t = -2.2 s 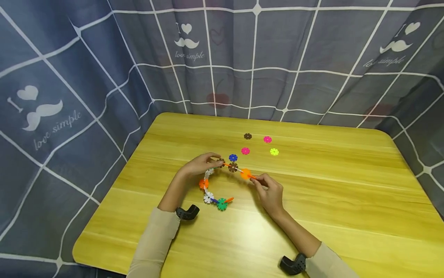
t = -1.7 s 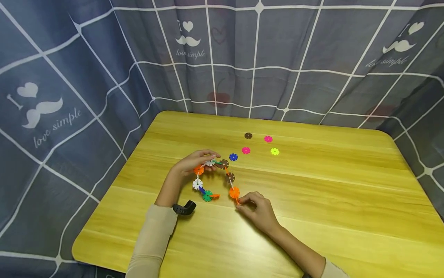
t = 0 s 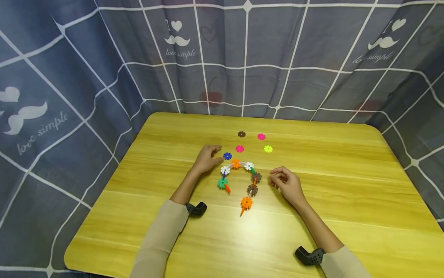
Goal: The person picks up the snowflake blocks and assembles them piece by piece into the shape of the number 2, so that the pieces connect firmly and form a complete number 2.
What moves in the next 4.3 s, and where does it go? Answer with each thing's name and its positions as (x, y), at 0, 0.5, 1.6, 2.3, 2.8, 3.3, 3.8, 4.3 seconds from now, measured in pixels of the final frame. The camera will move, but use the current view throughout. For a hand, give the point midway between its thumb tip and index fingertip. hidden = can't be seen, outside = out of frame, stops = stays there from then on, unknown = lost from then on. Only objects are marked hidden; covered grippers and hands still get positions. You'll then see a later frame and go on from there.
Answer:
multicolored chain of snowflake blocks: (256, 177) (255, 175) (224, 169) (225, 167) (222, 166) (222, 164) (243, 176) (255, 178)
green snowflake block: (222, 184) (220, 183) (231, 203) (230, 202) (239, 203) (264, 180) (266, 213) (275, 198)
orange snowflake block: (228, 189) (225, 189) (238, 198) (236, 199) (253, 191) (269, 183) hidden hidden
left hand: (220, 153) (222, 153) (219, 169) (223, 202) (218, 201) (201, 173) (223, 174) (244, 174)
right hand: (271, 176) (250, 179) (253, 180) (223, 205) (230, 206) (254, 178) (257, 215) (271, 194)

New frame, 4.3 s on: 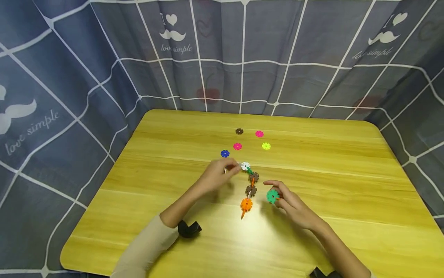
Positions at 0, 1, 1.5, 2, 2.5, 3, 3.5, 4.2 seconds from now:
multicolored chain of snowflake blocks: (253, 177) (254, 177) (254, 177) (254, 177) (254, 177) (231, 169) (212, 193) (209, 201)
green snowflake block: (273, 196) (250, 203) (231, 182) (249, 189) (263, 185) (269, 182) (269, 185) (260, 185)
orange snowflake block: hidden (260, 202) (271, 190) (272, 184) stops
left hand: (241, 173) (245, 208) (227, 191) (245, 199) (248, 190) (251, 198) (233, 186) (248, 185)
right hand: (269, 193) (256, 206) (268, 189) (265, 182) (264, 188) (270, 183) (270, 185) (261, 185)

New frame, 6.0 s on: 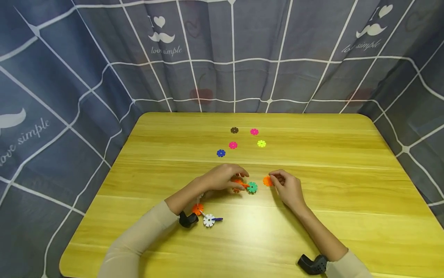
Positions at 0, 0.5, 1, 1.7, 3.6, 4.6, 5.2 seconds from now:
multicolored chain of snowflake blocks: (210, 190) (209, 181) (208, 181) (209, 181) (215, 174) (250, 175) (251, 182)
green snowflake block: (252, 187) (251, 187) (251, 189) (253, 188) (251, 197) (249, 221) (250, 221)
orange snowflake block: (268, 181) (268, 183) (262, 192) (259, 194) (255, 203) (242, 228) (243, 228)
left hand: (246, 185) (253, 190) (251, 192) (254, 191) (205, 169) (223, 159) (251, 188)
right hand: (268, 178) (267, 183) (263, 196) (261, 200) (253, 202) (269, 186) (252, 201)

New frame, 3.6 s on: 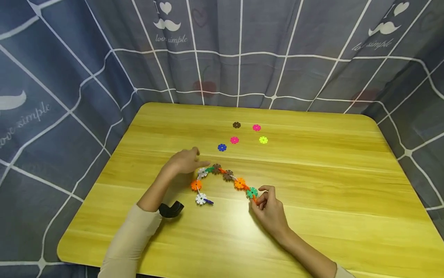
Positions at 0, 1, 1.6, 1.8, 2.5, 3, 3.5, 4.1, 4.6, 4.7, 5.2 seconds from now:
multicolored chain of snowflake blocks: (216, 168) (251, 172) (252, 178) (243, 178) (235, 183) (235, 184) (235, 184) (238, 186) stops
green snowflake block: (252, 193) (248, 217) (249, 218) hidden hidden hidden hidden hidden hidden hidden hidden
orange snowflake block: (255, 200) (241, 224) (242, 223) (271, 221) hidden hidden hidden hidden (280, 222) stops
left hand: (207, 163) (225, 154) (252, 184) (252, 187) (251, 188) (250, 188) (251, 189) (254, 193) (253, 186) stops
right hand: (254, 199) (270, 184) (253, 198) (256, 194) (257, 191) (254, 188) (254, 190) (254, 193) (260, 194) stops

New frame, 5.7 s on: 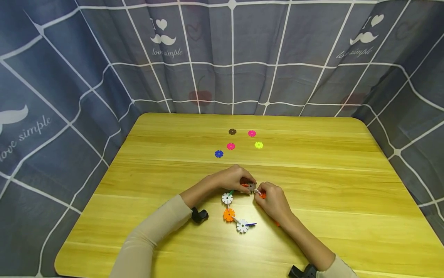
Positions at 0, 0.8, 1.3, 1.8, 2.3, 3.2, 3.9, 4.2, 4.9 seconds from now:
multicolored chain of snowflake blocks: (237, 188) (237, 188) (237, 188) (239, 189) (238, 189) (249, 173) (249, 174) (246, 165) (239, 164)
green snowflake block: hidden hidden hidden hidden hidden (242, 212) (242, 212) (238, 201) (238, 198)
orange snowflake block: (277, 224) (279, 223) hidden hidden hidden (234, 214) (234, 214) (230, 201) (230, 200)
left hand: (252, 190) (252, 190) (252, 189) (254, 190) (255, 189) (246, 168) (234, 217) (230, 205) (229, 206)
right hand: (258, 197) (257, 194) (257, 195) (257, 195) (258, 194) (260, 202) (260, 202) (253, 208) (235, 208)

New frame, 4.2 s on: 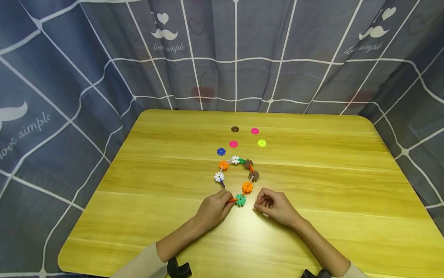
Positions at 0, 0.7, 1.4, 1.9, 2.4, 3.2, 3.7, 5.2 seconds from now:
multicolored chain of snowflake blocks: (248, 164) (242, 163) (245, 162) (268, 165) (267, 164) (273, 170) (272, 171) (273, 174)
green snowflake block: (240, 200) (240, 197) (241, 196) (249, 194) (249, 194) (245, 194) (244, 193) (245, 202)
left hand: (232, 205) (231, 205) (232, 202) (234, 199) (239, 201) (238, 203) (237, 202) (224, 147)
right hand: (256, 207) (238, 207) (236, 201) (242, 199) (245, 201) (243, 203) (242, 203) (293, 191)

